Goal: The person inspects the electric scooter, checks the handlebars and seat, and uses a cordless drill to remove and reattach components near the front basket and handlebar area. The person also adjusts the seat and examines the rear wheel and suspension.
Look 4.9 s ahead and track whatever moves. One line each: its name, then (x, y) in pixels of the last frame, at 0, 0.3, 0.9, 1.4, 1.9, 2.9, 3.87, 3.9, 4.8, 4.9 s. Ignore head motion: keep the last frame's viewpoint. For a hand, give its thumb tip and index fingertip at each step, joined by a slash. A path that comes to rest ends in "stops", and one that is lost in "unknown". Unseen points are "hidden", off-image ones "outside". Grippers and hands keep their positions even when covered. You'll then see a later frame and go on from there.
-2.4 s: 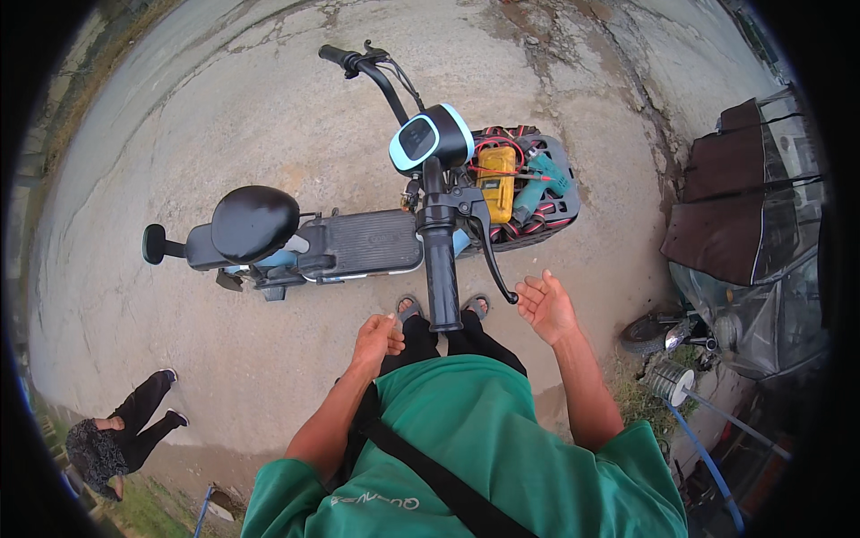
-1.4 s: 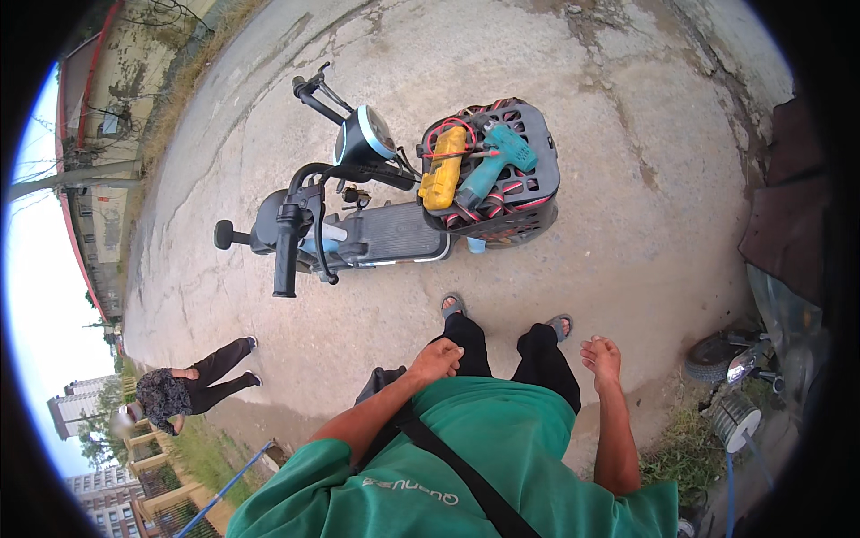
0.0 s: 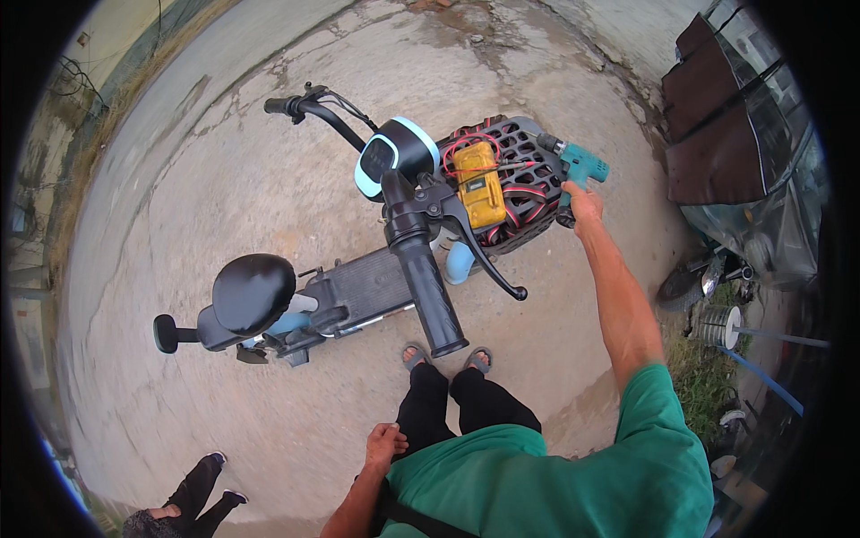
teal cordless drill: (576, 169) (610, 239) (437, 325) (429, 324) (431, 322) (400, 305) (460, 272) (457, 272) (476, 253) (478, 253)
left hand: (396, 424)/(398, 428) (444, 379)/(444, 378) (460, 321)/(460, 321) (444, 325)/(446, 325) (443, 329)/(446, 326) (417, 310)/(409, 296) (375, 244)/(363, 224) (367, 230)/(354, 209) (410, 200)/(418, 175) (410, 204)/(421, 184)
right hand: (564, 186)/(569, 192) (591, 273)/(600, 262) (462, 350)/(459, 326) (462, 247)/(457, 241) (482, 244)/(482, 237) (481, 251)/(482, 245) (440, 289)/(437, 272) (438, 288)/(436, 272) (462, 265)/(454, 250) (464, 266)/(454, 250)

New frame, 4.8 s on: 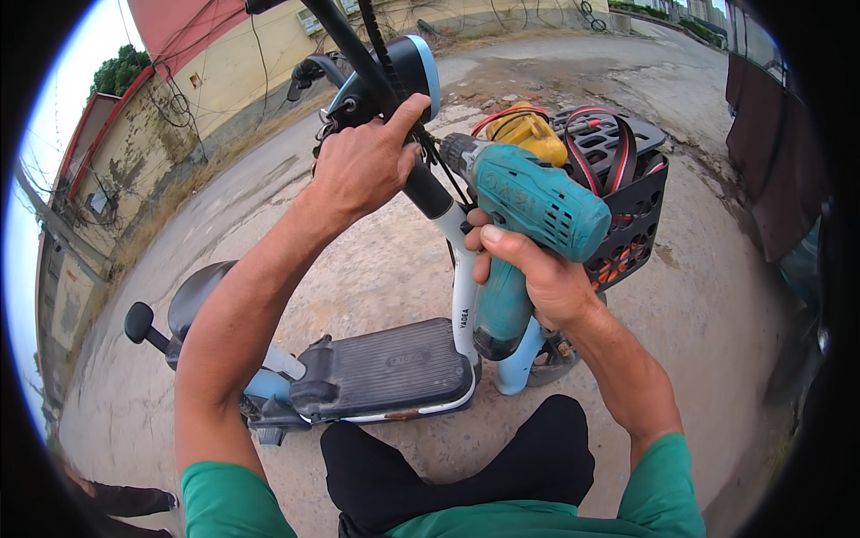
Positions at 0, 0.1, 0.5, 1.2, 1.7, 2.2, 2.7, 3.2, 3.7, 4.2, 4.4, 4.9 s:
teal cordless drill: (521, 222) (525, 221) (534, 232) (497, 196) (499, 176) (503, 151) (511, 150) (513, 150) (511, 154) (508, 154) (514, 155) (516, 154)
left hand: (408, 145)/(418, 100) (403, 137)/(409, 84) (410, 98)/(421, 65) (431, 69)/(426, 62) (439, 55)/(435, 55) (437, 54)/(437, 54) (364, 48)/(356, 59) (349, 43)/(375, 55) (353, 54)/(373, 66) (358, 59)/(374, 65) stops
right hand: (487, 233)/(477, 220) (491, 234)/(478, 221) (500, 250)/(490, 229) (462, 204)/(455, 196) (461, 190)/(460, 186) (472, 174)/(469, 171) (481, 178)/(478, 169) (487, 185)/(484, 172) (484, 183)/(481, 170) (483, 187)/(480, 179) (485, 187)/(483, 170) (481, 169)/(492, 157)

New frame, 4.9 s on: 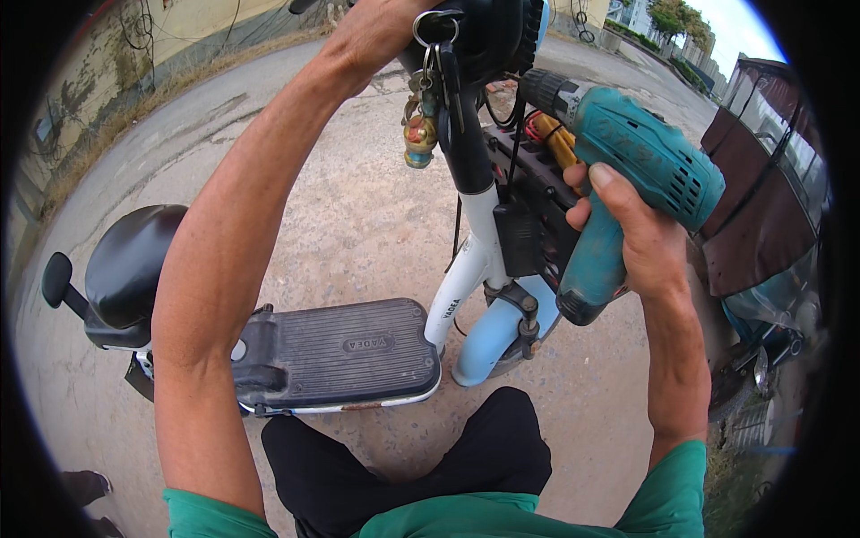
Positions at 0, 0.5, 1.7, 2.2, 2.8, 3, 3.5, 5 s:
teal cordless drill: (628, 164) (632, 164) (630, 168) (634, 170) (650, 185) (655, 253) (506, 381) (528, 424)
left hand: outside outside (424, 142)/(468, 142) (455, 117)/(507, 109) (470, 104)/(507, 104) (464, 109)/(508, 106) (406, 321)/(419, 320) (414, 420)/(411, 413)
right hand: (595, 167)/(584, 152) (599, 168)/(582, 157) (595, 175)/(580, 166) (598, 175)/(584, 162) (623, 199)/(603, 179) (623, 267)/(608, 237) (487, 402)/(483, 373) (526, 426)/(517, 418)

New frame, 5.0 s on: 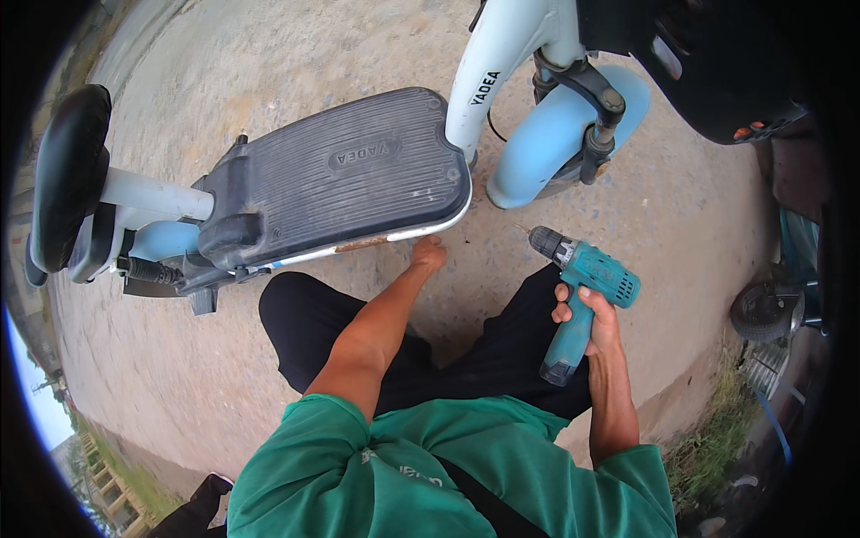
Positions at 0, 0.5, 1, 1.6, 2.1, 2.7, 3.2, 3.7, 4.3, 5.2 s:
teal cordless drill: (586, 284) (531, 343) (570, 503) hidden hidden hidden hidden hidden hidden hidden
left hand: (443, 248)/(439, 239) (421, 360)/(419, 346) (430, 505)/(424, 485) (736, 455)/(724, 435) (818, 274)/(804, 270) unknown
right hand: (584, 287)/(572, 270) (511, 346)/(493, 339) (577, 492)/(562, 484) unknown

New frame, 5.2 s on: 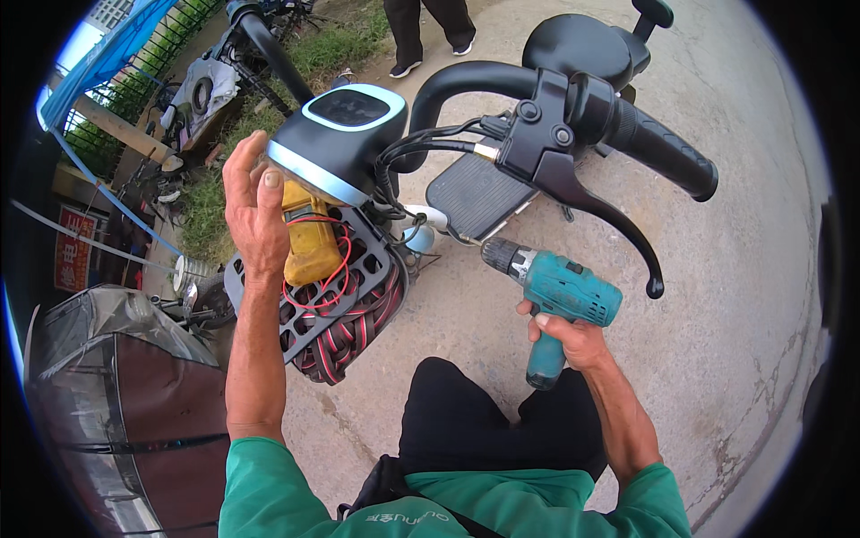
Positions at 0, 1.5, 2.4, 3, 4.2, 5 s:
teal cordless drill: (559, 296) (431, 275) (459, 241) (462, 235) (463, 229) (475, 217)
left hand: (279, 165)/(269, 132) (332, 165)/(276, 111) (352, 166)/(290, 117) stops
right hand: (541, 317)/(535, 285) (413, 298)/(416, 264) (435, 263)/(424, 248) (440, 260)/(429, 246) (445, 252)/(433, 240) (451, 245)/(446, 243)

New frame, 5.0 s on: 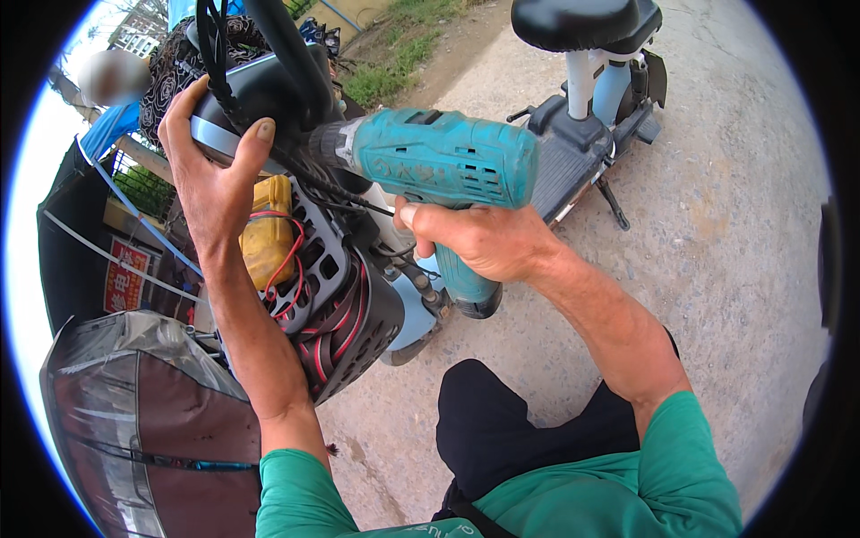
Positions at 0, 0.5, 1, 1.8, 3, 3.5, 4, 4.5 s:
teal cordless drill: (439, 172) (433, 173) (438, 176) (445, 178) (569, 322) (582, 333) (580, 333) (589, 333)
right hand: (405, 218)/(404, 220) (401, 216)/(398, 219) (407, 218)/(403, 220) (414, 222)/(403, 215) (558, 331)/(553, 328) (573, 329)/(568, 333) (574, 329)/(572, 335) (584, 347)/(591, 346)

